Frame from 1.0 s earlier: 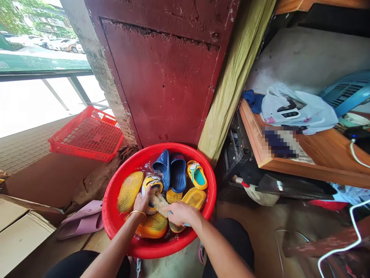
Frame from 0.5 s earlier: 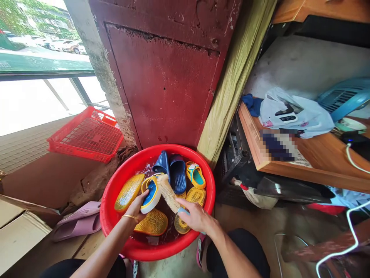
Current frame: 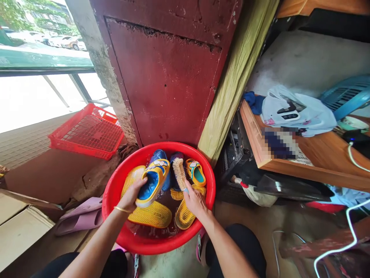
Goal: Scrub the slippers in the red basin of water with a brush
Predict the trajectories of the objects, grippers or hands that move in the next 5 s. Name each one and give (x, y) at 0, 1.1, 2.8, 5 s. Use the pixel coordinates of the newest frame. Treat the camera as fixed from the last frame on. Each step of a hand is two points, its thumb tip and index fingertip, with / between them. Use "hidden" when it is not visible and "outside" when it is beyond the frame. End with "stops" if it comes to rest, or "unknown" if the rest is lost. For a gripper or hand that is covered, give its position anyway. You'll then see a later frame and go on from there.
scrub brush with blue handle: (180, 177) (184, 178) (175, 181) (172, 172)
yellow two-strap slipper with blue insole: (152, 183) (135, 188) stops
yellow slipper with green dinosaur: (151, 215) (159, 203) hidden (163, 184)
left hand: (145, 177)/(147, 174) (161, 203)/(165, 195) unknown
right hand: (186, 193)/(186, 181) (186, 192)/(188, 183) (169, 197)/(171, 189) (175, 194)/(173, 181)

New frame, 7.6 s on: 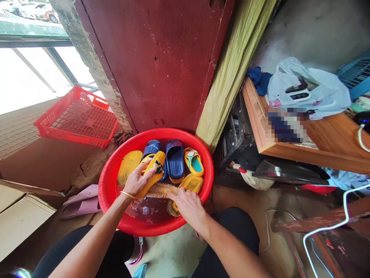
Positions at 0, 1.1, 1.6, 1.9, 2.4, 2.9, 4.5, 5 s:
scrub brush with blue handle: (162, 191) (176, 162) (173, 160) (188, 163) (200, 167) (196, 163) (161, 169) (157, 176)
yellow slipper with green dinosaur: (150, 175) (151, 157) (148, 159) (126, 168) (128, 174) stops
yellow two-strap slipper with blue insole: (187, 190) (187, 190) (187, 190) (187, 190) (190, 199) (186, 191) (149, 179) (143, 179)
left hand: (153, 167)/(151, 162) (159, 160)/(155, 157) (154, 154)/(153, 153) (125, 157)/(116, 160) (184, 202)/(178, 186) (173, 203)/(179, 183) (155, 193)/(160, 178) unknown
right hand: (182, 198)/(170, 192) (149, 182)/(151, 174) (163, 168)/(166, 169) (181, 167)/(183, 169) (192, 173)/(193, 174) (189, 171)/(190, 172) (180, 179)/(176, 168) (172, 187)/(169, 172)

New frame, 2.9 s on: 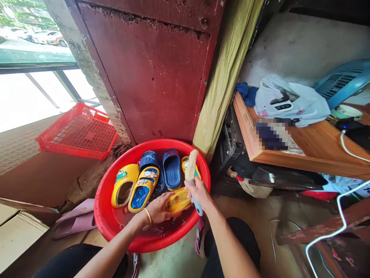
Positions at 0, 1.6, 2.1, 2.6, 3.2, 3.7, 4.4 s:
scrub brush with blue handle: (191, 173) (158, 180) (153, 187) (167, 171) (177, 169) (157, 197) (169, 189)
yellow two-strap slipper with blue insole: (179, 201) (144, 190) (138, 190) (130, 190) (148, 189) (128, 177) (148, 186)
left hand: (170, 215)/(176, 194) (152, 205)/(157, 190) unknown
right hand: (184, 181)/(186, 182) (176, 189)/(173, 178) (169, 198)/(165, 183) (177, 189)/(175, 175) (185, 186)/(184, 173) (169, 210)/(162, 193) (170, 197)/(166, 188)

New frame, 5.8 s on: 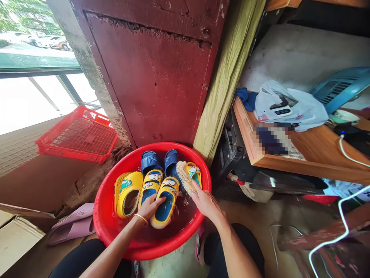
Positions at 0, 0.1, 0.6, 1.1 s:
scrub brush with blue handle: (185, 178) (185, 178) (187, 178) (196, 169)
yellow two-strap slipper with blue insole: (165, 202) (165, 201) (154, 181) (132, 187)
left hand: (165, 197)/(164, 200) (165, 197)/(163, 198) (155, 189)/(146, 185) (127, 185)/(119, 178)
right hand: (193, 194)/(193, 181) (193, 194)/(193, 180) (194, 193)/(193, 179) (196, 187)/(200, 175)

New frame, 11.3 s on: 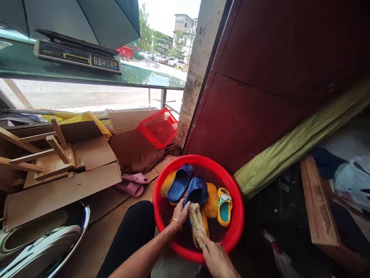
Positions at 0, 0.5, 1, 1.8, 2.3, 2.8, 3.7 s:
scrub brush with blue handle: hidden (215, 210) (222, 215) (233, 223) (233, 223) (207, 211) (204, 230)
navy blue slipper: (195, 193) (195, 201) (182, 175) (187, 174) stops
small yellow slipper with teal insole: (212, 201) (212, 201) (212, 201) (211, 194) (197, 201) (198, 205) (199, 212)
left hand: (190, 202)/(190, 203) (191, 206)/(193, 212) (182, 179)/(178, 171) (216, 208)/(209, 195) (192, 208)/(193, 202) unknown

